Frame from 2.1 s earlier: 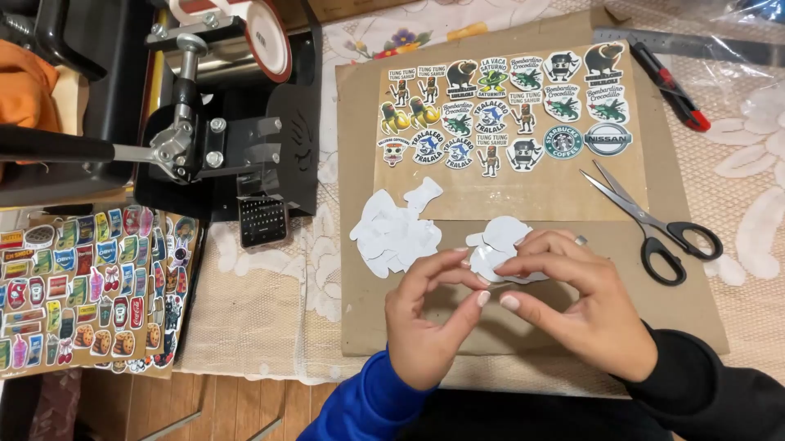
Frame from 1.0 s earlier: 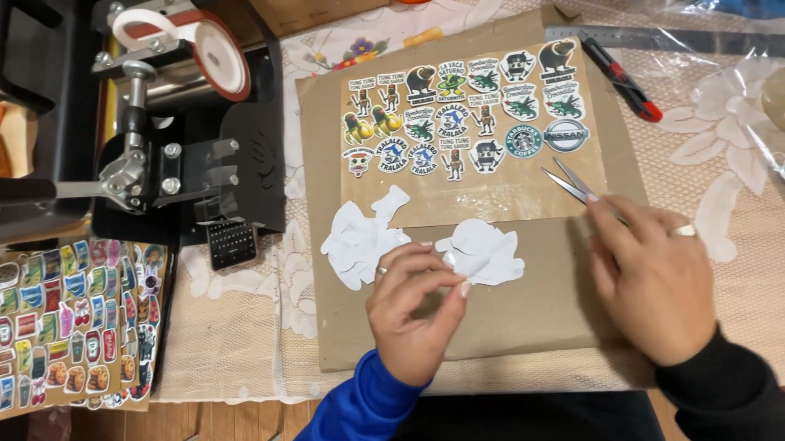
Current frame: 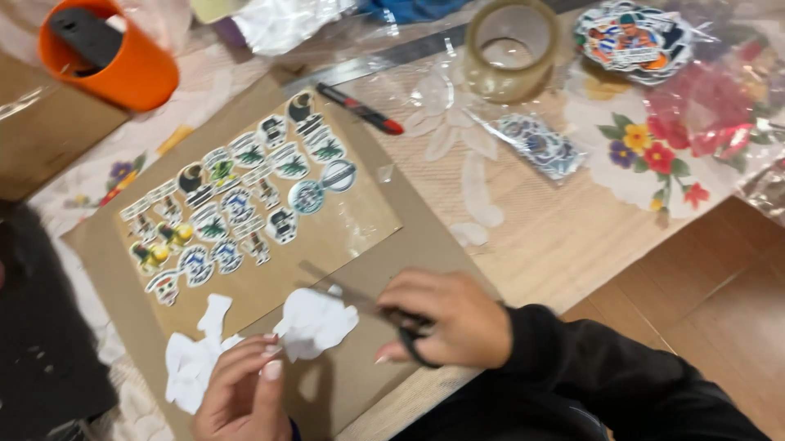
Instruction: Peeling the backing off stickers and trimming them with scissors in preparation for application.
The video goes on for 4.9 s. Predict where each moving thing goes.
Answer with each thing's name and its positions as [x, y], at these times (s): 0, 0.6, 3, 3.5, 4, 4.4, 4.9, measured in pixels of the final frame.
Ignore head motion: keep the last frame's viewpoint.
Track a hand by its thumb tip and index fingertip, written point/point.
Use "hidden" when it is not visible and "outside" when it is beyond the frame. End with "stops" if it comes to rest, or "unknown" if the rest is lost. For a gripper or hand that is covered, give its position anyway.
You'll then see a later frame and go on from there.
black-handled scissors: [380, 311] [362, 344] hidden hidden [246, 345] [265, 386] outside
left hand: [274, 357]/[271, 356] [271, 342]/[275, 332] unknown
right hand: [382, 366]/[378, 310] [376, 405]/[373, 345] outside unknown

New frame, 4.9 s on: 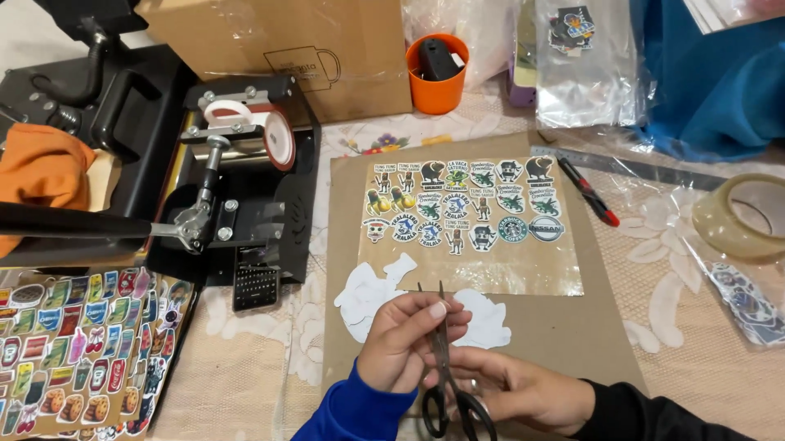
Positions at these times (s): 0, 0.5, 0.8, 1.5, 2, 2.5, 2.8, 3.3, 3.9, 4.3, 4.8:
black-handled scissors: [444, 367] [525, 379] [520, 374] [518, 366] [528, 344] [524, 345] [521, 348] [568, 329] [571, 325] [562, 306] [562, 306]
round white-backed sticker: hidden hidden hidden hidden hidden hidden hidden [469, 309] [469, 309] [473, 324] [479, 338]
left hand: [443, 309]/[451, 306] [464, 308]/[471, 303] [471, 313]/[474, 310] [471, 310]/[475, 306] [466, 310]/[428, 244] [464, 307]/[443, 253] [464, 312]/[447, 259] [463, 310]/[439, 253] [460, 309]/[453, 254] [471, 324]/[467, 292] [471, 337]/[451, 301]
right hand: [472, 404]/[428, 359] [496, 420]/[507, 384] [488, 413]/[504, 378] [484, 398]/[507, 377] [545, 348]/[540, 339] [541, 347]/[539, 337] [534, 354]/[544, 350] [580, 355]/[589, 339] [586, 352]/[583, 317] [540, 338]/[533, 298] [485, 355]/[471, 336]

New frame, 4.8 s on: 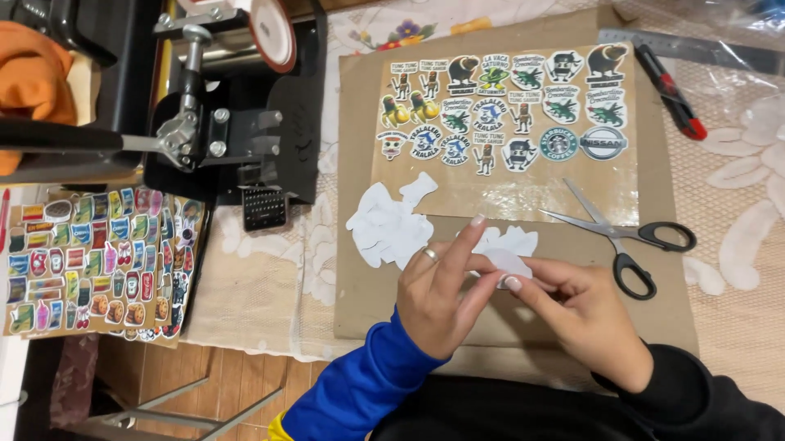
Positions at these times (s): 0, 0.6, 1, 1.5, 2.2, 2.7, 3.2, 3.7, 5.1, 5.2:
black-handled scissors: [618, 234] [618, 234] [618, 234] [619, 243] [642, 264] [635, 261] [643, 267] [640, 280] [552, 331] [552, 329]
round white-backed sticker: [507, 266] [466, 294] [386, 244] hidden hidden hidden hidden hidden hidden hidden
small clear tape strip: hidden hidden hidden [450, 249] [552, 280] [543, 264] [545, 266] [532, 263] [544, 272] [543, 271]
left hand: [498, 265]/[476, 225] [446, 292]/[412, 231] [374, 244]/[356, 206] [442, 251]/[446, 251] [539, 287]/[544, 282] [523, 267]/[531, 257] [529, 271]/[527, 263] [518, 268]/[512, 269] [529, 274]/[532, 271] [531, 275]/[529, 274]
right hand: [512, 284]/[498, 263] [474, 304]/[478, 306] [589, 258]/[590, 245] [648, 277]/[640, 229] [570, 290]/[602, 296] [559, 277]/[593, 288] [568, 280]/[604, 293] [568, 284]/[585, 286] [502, 353]/[535, 341] [503, 346]/[537, 337]

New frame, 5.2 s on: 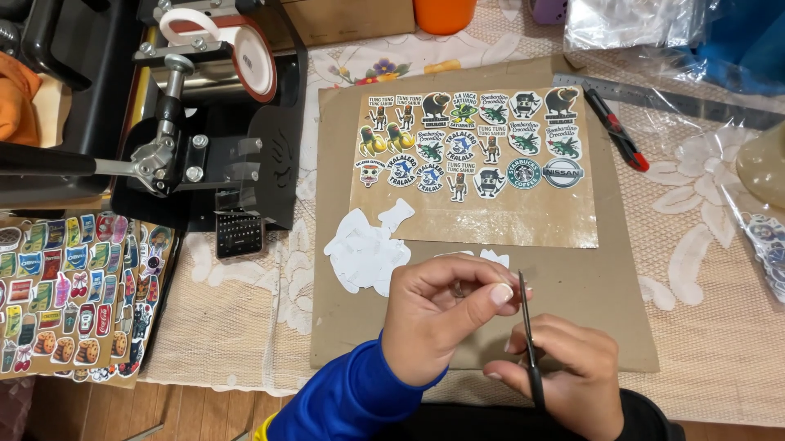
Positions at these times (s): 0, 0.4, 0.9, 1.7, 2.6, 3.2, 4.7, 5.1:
black-handled scissors: [530, 347] [540, 331] [531, 316] [579, 234] stops
left hand: [508, 294]/[506, 293] [471, 272]/[461, 237] [488, 270]/[486, 223] [417, 281]/[392, 235] [466, 308]/[440, 242] [477, 326]/[456, 234] [481, 301]/[451, 228] [480, 275]/[417, 227]
right hand: [483, 368]/[515, 357] [508, 322]/[532, 323] [519, 316]/[538, 308] [533, 271]/[537, 247] [508, 271]/[504, 265] [515, 273]/[495, 265] [512, 265]/[492, 264] [506, 271]/[484, 267]

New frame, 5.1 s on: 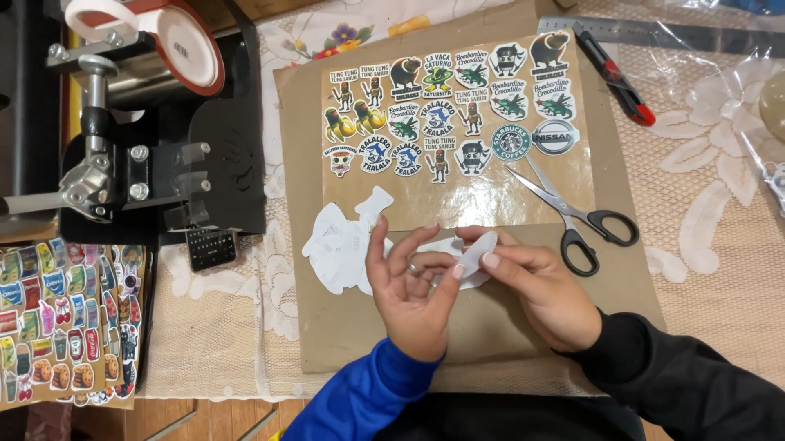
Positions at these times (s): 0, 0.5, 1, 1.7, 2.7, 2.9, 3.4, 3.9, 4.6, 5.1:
oval white-backed sticker: [476, 255] [466, 257] [477, 245] [491, 242] [453, 277] [381, 278] hidden hidden hidden hidden
left hand: [458, 269]/[384, 222] [448, 267]/[377, 206] [457, 267]/[408, 209] [466, 277]/[414, 213] [434, 275]/[385, 220] [380, 282]/[354, 241] [377, 368]/[402, 308] [420, 372]/[428, 311] [465, 277]/[457, 228] [453, 254]/[441, 251]
right hand: [487, 261]/[463, 259] [484, 252]/[472, 251] [494, 246]/[477, 242] [491, 248]/[487, 243] [471, 268]/[461, 261] [468, 272]/[456, 265] [436, 303]/[425, 289] [448, 302]/[440, 292] [479, 271]/[472, 213] [474, 262]/[484, 198]

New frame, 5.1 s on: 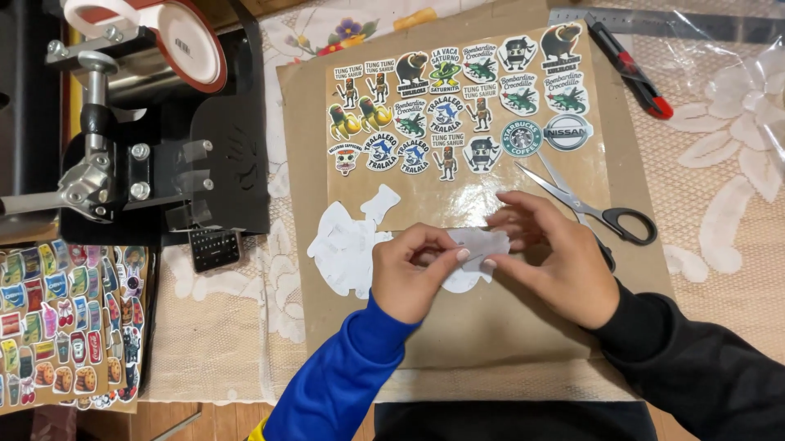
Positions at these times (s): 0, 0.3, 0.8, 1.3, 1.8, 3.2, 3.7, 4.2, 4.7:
lobed white-backed sticker: [472, 249] [467, 250] [470, 241] [475, 250] [477, 254] [407, 229] stops
large flat-edged white-backed sticker: [489, 244] [488, 253] [487, 212] stops
small clear tape strip: hidden hidden hidden hidden hidden [212, 233] [268, 289] [463, 271] [460, 262]
left hand: [467, 253]/[454, 250] [455, 247]/[447, 244] [448, 240]/[458, 215] [461, 257]/[473, 230] [470, 260]/[479, 230] [214, 235]/[213, 232] [278, 282]/[279, 282] [438, 295]/[439, 289] [453, 271]/[455, 268]
right hand: [489, 261]/[499, 194] [492, 260]/[502, 190] [493, 251]/[491, 247] [486, 260]/[489, 266] [482, 251]/[493, 257] [493, 241]/[489, 233] [486, 253]/[486, 241] [491, 269]/[484, 249] [599, 235]/[583, 197]

